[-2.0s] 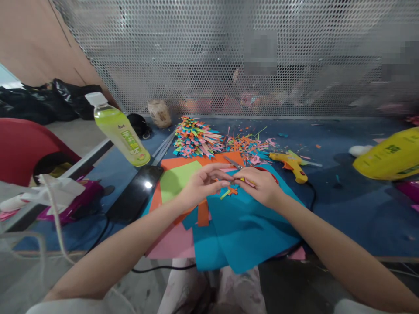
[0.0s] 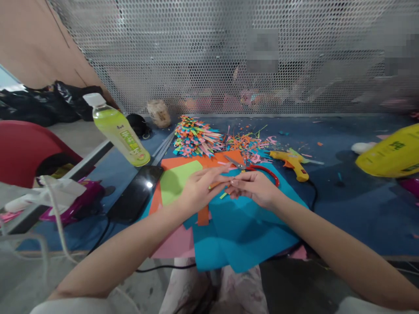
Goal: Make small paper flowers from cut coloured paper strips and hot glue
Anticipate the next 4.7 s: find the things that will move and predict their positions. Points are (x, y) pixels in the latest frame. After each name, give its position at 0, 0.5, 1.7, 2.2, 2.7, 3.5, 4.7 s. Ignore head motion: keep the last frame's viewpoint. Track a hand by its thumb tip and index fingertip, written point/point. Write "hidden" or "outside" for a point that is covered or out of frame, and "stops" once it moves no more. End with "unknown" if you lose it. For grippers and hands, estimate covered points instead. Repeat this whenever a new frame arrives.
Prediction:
left hand: (227, 185)/(232, 166) (224, 173)/(230, 165) (225, 176)/(239, 173) (221, 174)/(237, 172) (224, 177)/(241, 179) (216, 166)/(237, 166) (195, 152)/(219, 154)
right hand: (231, 181)/(228, 185) (244, 168)/(242, 170) (248, 169)/(241, 171) (242, 175)/(232, 173) (241, 176)/(232, 177) (243, 173)/(236, 174) (248, 165)/(243, 169)

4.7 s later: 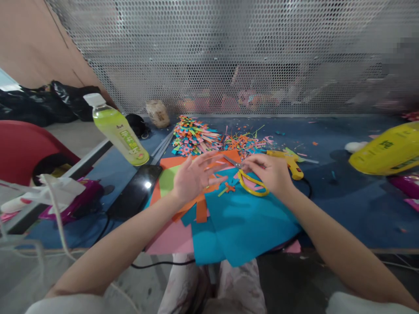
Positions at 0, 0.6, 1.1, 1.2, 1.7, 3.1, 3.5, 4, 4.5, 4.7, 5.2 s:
left hand: (193, 151)/(216, 152) (189, 151)/(200, 153) (191, 152)/(203, 157) (193, 154)/(205, 159) (198, 156)/(207, 163) (212, 165)/(212, 166) (214, 166)/(214, 167) stops
right hand: (244, 163)/(240, 167) (237, 130)/(241, 135) (243, 128)/(246, 129) (243, 131)/(245, 129) (242, 134)/(240, 135) (254, 153)/(247, 150) (270, 172)/(273, 174) (249, 134)/(244, 136) (243, 131)/(244, 133) (241, 120)/(251, 129) (280, 133)/(287, 124)

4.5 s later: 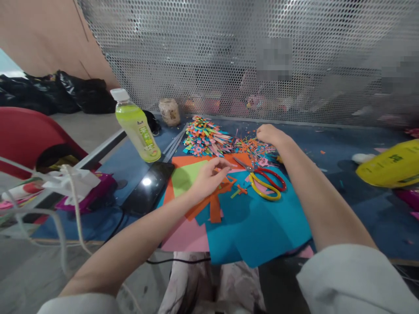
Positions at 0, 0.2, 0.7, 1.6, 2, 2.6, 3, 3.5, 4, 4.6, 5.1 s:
yellow hot glue gun: (280, 160) (280, 160) (280, 160) (310, 159) (323, 148) (281, 145) (272, 152) (267, 155) (266, 157) (267, 158) (269, 159)
small multicoloured paper flower: (240, 190) (240, 190) (240, 190) (242, 190) (242, 187) (230, 166) stops
left hand: (230, 168)/(232, 169) (230, 167)/(232, 169) (231, 168)/(232, 170) (243, 192)/(245, 180) (246, 188)/(243, 173) (229, 164)/(225, 166) (229, 164)/(226, 170) stops
right hand: (255, 136)/(255, 138) (255, 124)/(262, 134) (291, 140)/(299, 132) (298, 161)/(307, 168) (308, 153)/(311, 159) (264, 159)/(279, 148) (265, 167)/(277, 155) (266, 170)/(272, 161) (266, 170)/(270, 163) (269, 170)/(270, 164) (271, 170)/(270, 166)

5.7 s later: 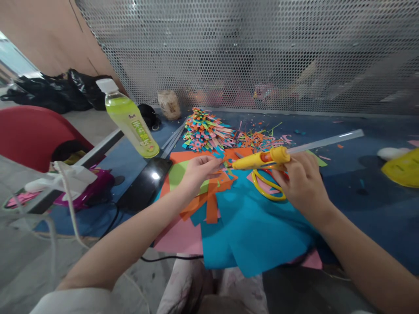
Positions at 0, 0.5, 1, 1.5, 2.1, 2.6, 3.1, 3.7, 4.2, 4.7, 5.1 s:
yellow hot glue gun: (267, 159) (288, 146) (304, 160) (318, 168) stops
small multicoloured paper flower: (227, 162) (224, 156) (227, 158) (237, 166) (243, 172) (249, 176) (251, 177) (251, 181) (245, 180) (250, 178) (252, 181)
left hand: (225, 158)/(220, 165) (221, 155)/(218, 160) (226, 158)/(220, 161) (234, 166)/(230, 169) (242, 172)/(236, 175) (246, 178)/(242, 179) (249, 183)/(244, 181) (247, 181)/(247, 173) (240, 170)/(241, 164) (235, 179)/(239, 168) (243, 190)/(249, 174)
right hand: (275, 168)/(271, 164) (282, 158)/(298, 150) (299, 164)/(314, 166) (262, 170)/(261, 170) (244, 194)/(252, 194) (244, 189)/(259, 195) (245, 185)/(263, 196) (253, 181)/(245, 173) (248, 187)/(254, 192) (253, 183)/(253, 184) (257, 184)/(253, 182)

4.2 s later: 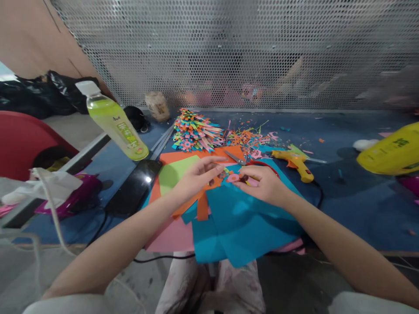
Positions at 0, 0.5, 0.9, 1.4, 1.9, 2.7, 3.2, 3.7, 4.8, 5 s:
small multicoloured paper flower: (231, 176) (235, 173) (237, 176) (237, 183) (234, 179) (234, 180) (233, 183) (235, 186) stops
left hand: (226, 166)/(227, 161) (221, 175)/(223, 164) (229, 185)/(233, 169) (234, 188)/(237, 183) (230, 185)/(235, 174) (226, 177)/(234, 164) (218, 163)/(232, 162) (226, 195)/(226, 168) (227, 197)/(238, 185) (229, 197)/(239, 182)
right hand: (235, 182)/(240, 187) (239, 178)/(240, 179) (242, 179)/(239, 177) (243, 180)/(238, 179) (241, 182)/(238, 180) (236, 185)/(239, 188) (236, 188)/(242, 192) (243, 182)/(238, 181) stops

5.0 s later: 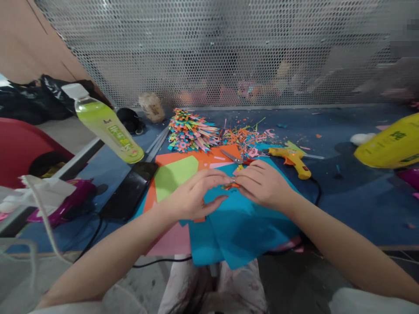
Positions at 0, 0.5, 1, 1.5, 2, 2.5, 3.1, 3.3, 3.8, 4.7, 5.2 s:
left hand: (225, 198)/(233, 182) (225, 205)/(235, 179) (223, 178)/(225, 162) (224, 189)/(225, 165) (218, 173)/(222, 163) (224, 183)/(226, 167) (224, 181)/(226, 167) (223, 181)/(225, 167) (223, 179)/(226, 168) (226, 181)/(223, 186) (226, 182)/(222, 186)
right hand: (237, 184)/(235, 183) (237, 185)/(233, 185) (232, 192)/(240, 195) (231, 195)/(233, 196) (232, 189)/(243, 193) (232, 190)/(244, 193) (231, 190)/(242, 194) stops

